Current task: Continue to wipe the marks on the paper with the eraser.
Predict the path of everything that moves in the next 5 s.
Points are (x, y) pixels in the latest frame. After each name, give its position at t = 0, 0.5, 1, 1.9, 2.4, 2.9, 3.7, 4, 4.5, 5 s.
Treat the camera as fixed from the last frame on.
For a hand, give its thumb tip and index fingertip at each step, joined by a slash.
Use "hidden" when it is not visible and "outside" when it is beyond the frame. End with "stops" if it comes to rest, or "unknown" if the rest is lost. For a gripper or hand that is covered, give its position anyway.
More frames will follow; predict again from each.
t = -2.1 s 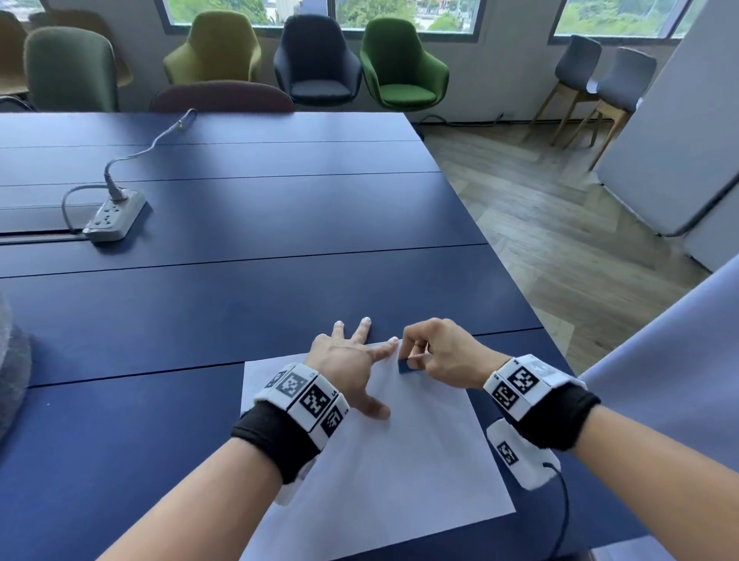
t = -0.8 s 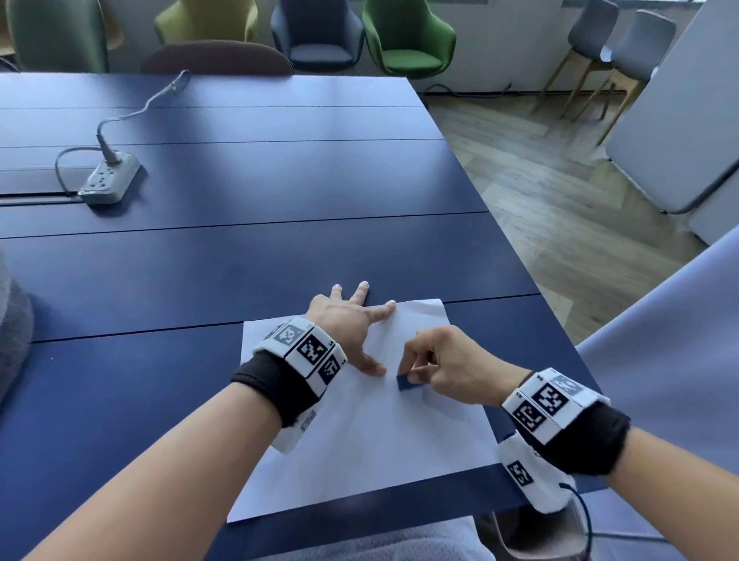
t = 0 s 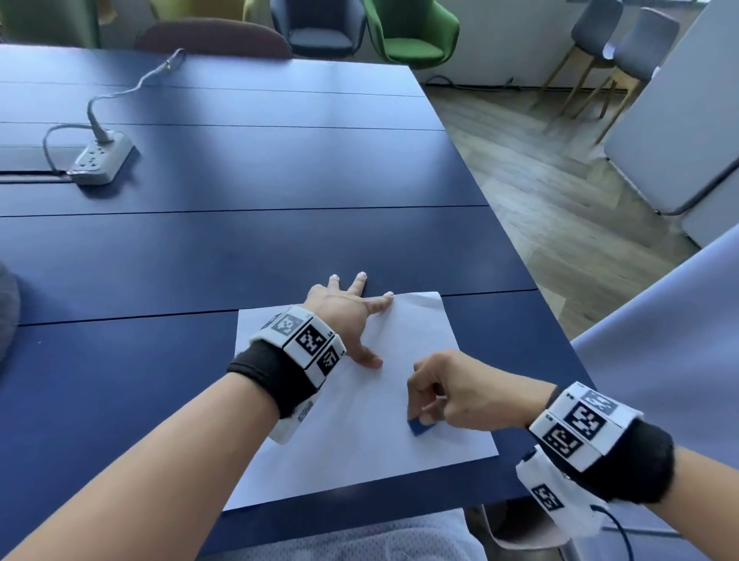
small blue eraser: (419, 426) (416, 398) (413, 394) (416, 398) (414, 367) (409, 346) (412, 338) (417, 369) (416, 378) (437, 423)
right hand: (428, 417)/(413, 424) (423, 390)/(408, 394) (425, 389)/(408, 393) (431, 390)/(410, 396) (420, 360)/(407, 363) (418, 339)/(404, 343) (416, 330)/(406, 334) (427, 361)/(414, 368) (428, 373)/(414, 377) (451, 415)/(433, 422)

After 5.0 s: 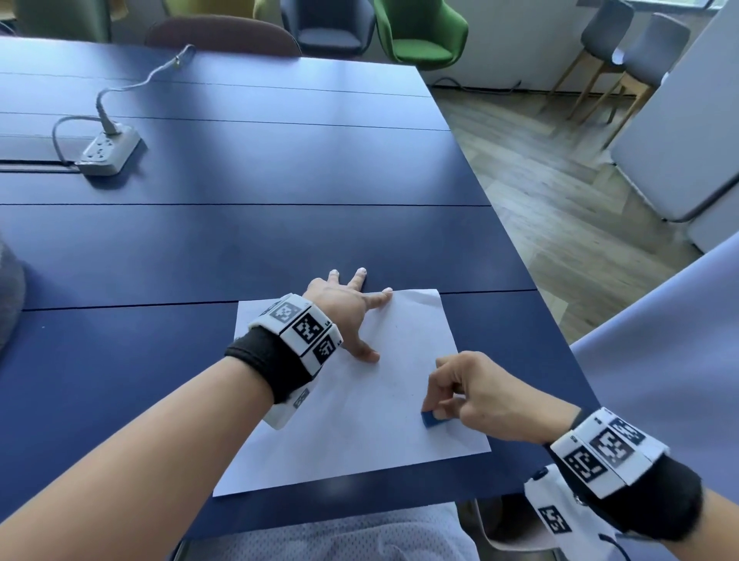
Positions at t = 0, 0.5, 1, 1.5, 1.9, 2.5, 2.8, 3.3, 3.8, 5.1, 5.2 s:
small blue eraser: (432, 418) (431, 415) (424, 395) (417, 336) (421, 347) (424, 361) (433, 380) (439, 406) (416, 357) (412, 348) (417, 373)
left hand: (380, 360)/(394, 285) (391, 381)/(395, 288) (392, 387)/(405, 296) (391, 386)/(398, 290) stops
right hand: (446, 411)/(428, 417) (438, 405)/(426, 410) (437, 387)/(421, 392) (428, 332)/(414, 333) (427, 339)/(415, 344) (435, 357)/(422, 363) (442, 377)/(428, 382) (452, 395)/(436, 400) (425, 348)/(410, 352) (422, 344)/(408, 347) (431, 366)/(413, 371)

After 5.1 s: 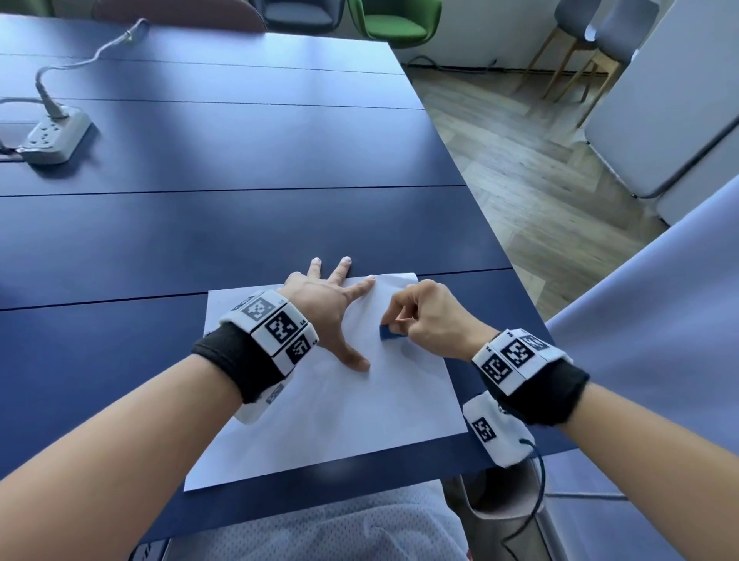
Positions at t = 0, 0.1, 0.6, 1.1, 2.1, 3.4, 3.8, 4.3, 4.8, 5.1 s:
small blue eraser: (389, 332) (394, 356) (387, 306) (394, 312) (407, 315) (413, 349) (416, 327) (422, 369) (419, 358) (426, 380)
right hand: (399, 328)/(384, 331) (408, 349)/(390, 355) (394, 302)/(385, 305) (402, 305)/(392, 309) (413, 310)/(403, 314) (422, 338)/(407, 345) (426, 322)/(412, 329) (436, 358)/(418, 367) (429, 353)/(415, 357) (434, 370)/(422, 376)

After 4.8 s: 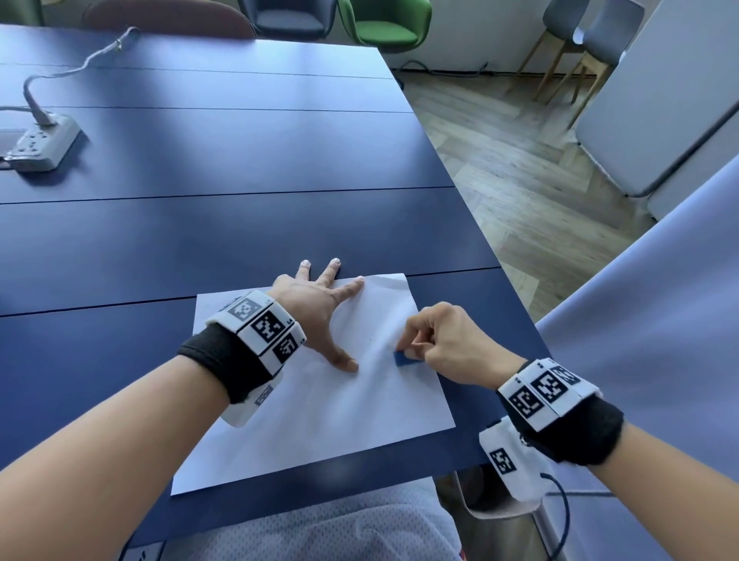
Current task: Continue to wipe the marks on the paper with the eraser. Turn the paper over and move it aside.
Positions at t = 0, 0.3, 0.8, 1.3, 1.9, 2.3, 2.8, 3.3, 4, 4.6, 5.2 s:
white sheet of paper: (314, 375) (314, 375) (314, 375) (314, 375) (314, 375) (314, 375) (318, 371) (297, 351) (228, 231) (237, 224) (328, 179)
small blue eraser: (405, 357) (412, 379) (389, 364) (380, 304) (383, 330) (441, 308) (437, 308) (432, 307) (432, 307) (432, 307) (443, 306)
left hand: (358, 373)/(364, 275) (359, 372)/(364, 275) (358, 372)/(363, 275) (358, 372)/(363, 275) (357, 372)/(362, 275) (356, 373)/(358, 275) (350, 376)/(346, 273) (173, 297)/(169, 299) (84, 232)/(77, 240) (86, 229)/(84, 224) (208, 115)/(203, 124)
right hand: (417, 352)/(403, 357) (422, 370)/(410, 376) (403, 360)/(392, 365) (388, 302)/(378, 305) (392, 329)/(385, 331) (439, 300)/(437, 298) (392, 286)/(385, 286) (393, 257)/(391, 258) (396, 217)/(392, 181) (402, 226)/(403, 189) (458, 313)/(459, 312)

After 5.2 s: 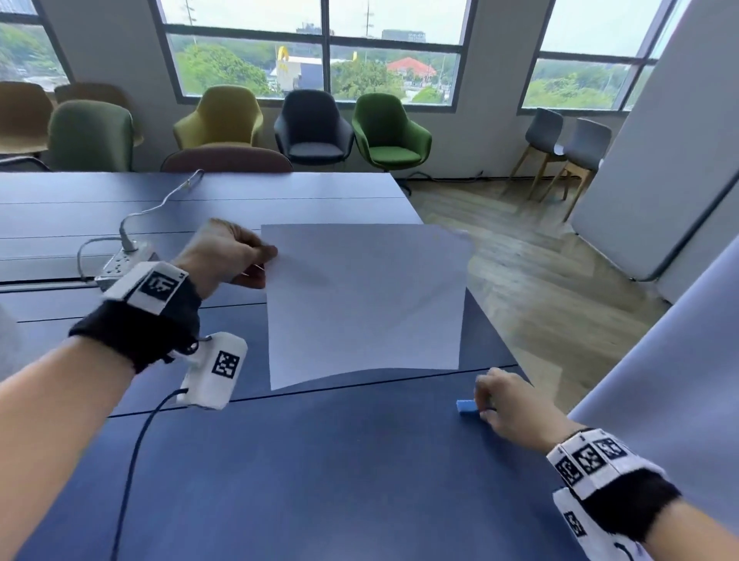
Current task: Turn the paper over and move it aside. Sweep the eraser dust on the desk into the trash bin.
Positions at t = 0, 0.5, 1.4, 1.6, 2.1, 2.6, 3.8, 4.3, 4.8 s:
white sheet of paper: (366, 301) (374, 316) (383, 321) stops
small blue eraser: (469, 406) (442, 325) (438, 333) stops
left hand: (274, 253)/(269, 260) (316, 268)/(310, 268) (186, 477)/(157, 434) outside/(98, 557) (337, 483)/(306, 430) (258, 434)/(223, 389) (291, 482)/(248, 423) (421, 489)/(371, 435) (327, 508)/(261, 500)
right hand: (484, 413)/(485, 413) (452, 329)/(450, 320) (428, 462)/(437, 467) (431, 506)/(422, 509) (443, 516)/(427, 529) (449, 517)/(433, 535) (487, 526)/(444, 522) (481, 523)/(445, 533) (491, 521)/(444, 522)

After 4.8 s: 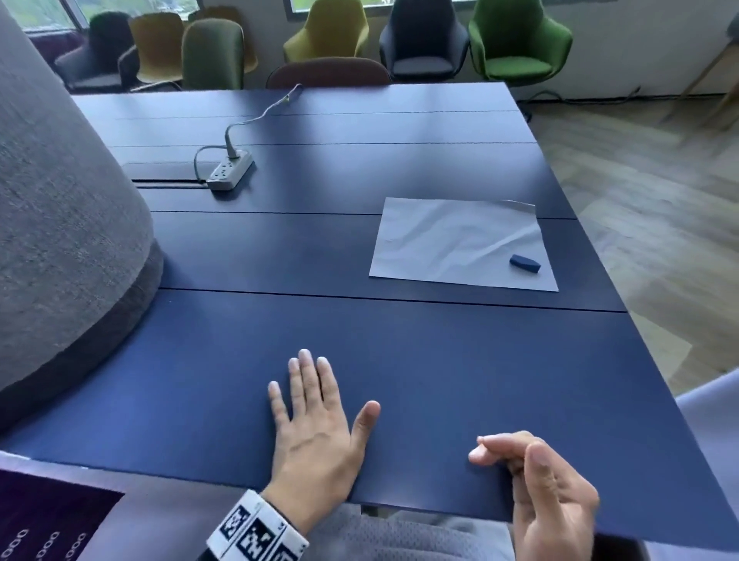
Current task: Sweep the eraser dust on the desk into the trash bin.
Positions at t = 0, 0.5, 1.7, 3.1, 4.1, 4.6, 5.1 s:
left hand: (372, 400)/(318, 382) (387, 342)/(397, 316) (303, 404)/(315, 345) (585, 307)/(549, 298) (572, 342)/(538, 307) (597, 372)/(555, 329) (563, 504)/(592, 373)
right hand: (539, 450)/(486, 440) (419, 439)/(414, 408) (439, 401)/(482, 360) (502, 482)/(523, 433) (478, 439)/(504, 383) (553, 416)/(578, 368) outside

